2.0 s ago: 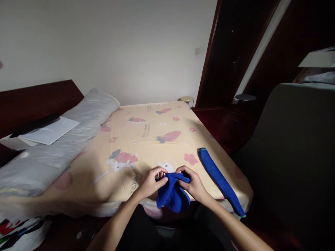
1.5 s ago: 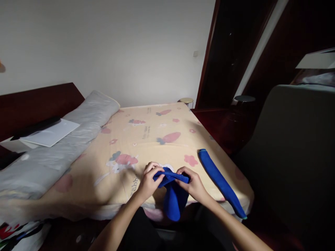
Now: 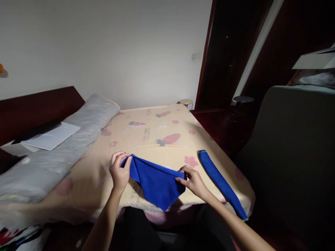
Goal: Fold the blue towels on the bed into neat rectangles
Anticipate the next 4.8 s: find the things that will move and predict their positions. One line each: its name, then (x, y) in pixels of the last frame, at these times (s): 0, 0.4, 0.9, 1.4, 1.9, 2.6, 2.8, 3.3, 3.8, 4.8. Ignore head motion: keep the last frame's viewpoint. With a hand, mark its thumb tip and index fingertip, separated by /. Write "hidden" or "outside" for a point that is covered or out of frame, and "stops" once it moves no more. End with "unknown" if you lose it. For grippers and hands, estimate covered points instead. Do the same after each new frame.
blue towel: (157, 183) (156, 181) (147, 179) (145, 178) (146, 181) (147, 172) stops
left hand: (130, 156)/(130, 156) (117, 153)/(116, 154) (98, 154)/(96, 152) (96, 153)/(92, 153) (94, 154)/(90, 153) (90, 155)/(86, 154) stops
right hand: (176, 178)/(180, 176) (176, 177)/(182, 178) (178, 177)/(183, 178) (184, 181)/(179, 172) (184, 185)/(181, 182) (198, 166)/(202, 167) (199, 163)/(201, 163) stops

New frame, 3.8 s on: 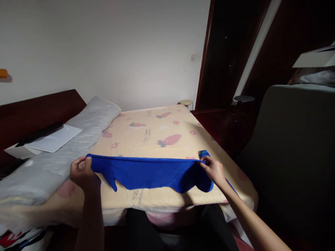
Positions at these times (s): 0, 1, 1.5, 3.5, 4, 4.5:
blue towel: (150, 173) (150, 173) (150, 173) (158, 189) (158, 188) (159, 186)
left hand: (90, 158)/(86, 157) (90, 157)/(86, 157) (91, 157)/(86, 157) (111, 182)/(108, 184) (112, 184)/(110, 184) (111, 179)/(110, 181)
right hand: (199, 161)/(201, 162) (200, 161)/(201, 162) (201, 161)/(201, 162) (210, 174)/(209, 175) stops

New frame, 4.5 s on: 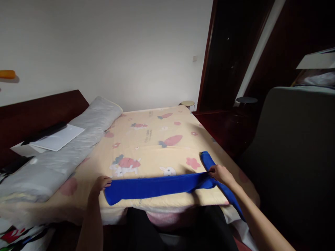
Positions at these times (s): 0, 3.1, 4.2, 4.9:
blue towel: (159, 186) (161, 183) (161, 184) (167, 182)
left hand: (113, 178)/(112, 180) (112, 169)/(113, 171) (112, 168)/(114, 170) (145, 190)/(148, 179)
right hand: (210, 173)/(209, 174) (209, 172)/(208, 172) (209, 173)/(207, 173) (205, 163)/(204, 165)

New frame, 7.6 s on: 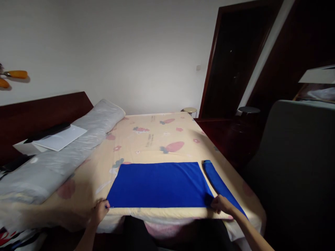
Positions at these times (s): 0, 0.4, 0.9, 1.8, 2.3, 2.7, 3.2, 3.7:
left hand: (105, 208)/(109, 209) (106, 195)/(111, 198) (157, 185)/(158, 175) (159, 194)/(160, 184) (157, 192)/(158, 183) (119, 197)/(116, 189) (160, 189)/(161, 180) (135, 183)/(134, 176)
right hand: (212, 206)/(213, 210) (207, 195)/(210, 203) (168, 190)/(164, 180) (162, 194)/(160, 185) (164, 192)/(161, 183) (199, 193)/(199, 185) (162, 190)/(161, 181) (185, 179)/(187, 172)

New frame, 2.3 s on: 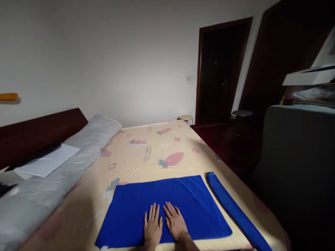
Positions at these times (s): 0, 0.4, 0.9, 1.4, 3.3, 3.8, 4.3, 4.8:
blue towel: (162, 209) (162, 209) (162, 209) (162, 209) (164, 198) (165, 197) (164, 197) (169, 221)
left hand: (159, 217)/(159, 204) (114, 229)/(110, 217) (162, 212)/(162, 200) (133, 208)/(131, 199) (159, 180)/(159, 179) (158, 180)/(159, 181) (141, 161)/(140, 163) (132, 185)/(127, 184)
right hand: (166, 217)/(163, 204) (206, 214)/(205, 202) (164, 214)/(161, 202) (188, 197)/(189, 188) unknown

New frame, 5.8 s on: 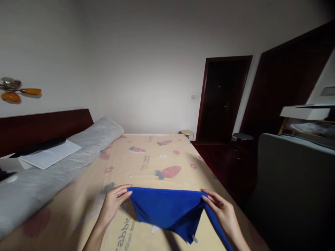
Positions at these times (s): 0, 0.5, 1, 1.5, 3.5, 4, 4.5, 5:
blue towel: (167, 208) (166, 224) (165, 226) (161, 235) (159, 224) stops
left hand: (133, 192)/(133, 187) (128, 193)/(127, 191) (127, 202)/(126, 202) (128, 199)/(126, 199) (134, 246)/(131, 244) outside outside outside
right hand: (203, 196)/(201, 191) (205, 198)/(202, 197) (202, 202)/(203, 206) (197, 200)/(199, 206) outside/(189, 245) outside/(187, 247) outside outside/(190, 247)

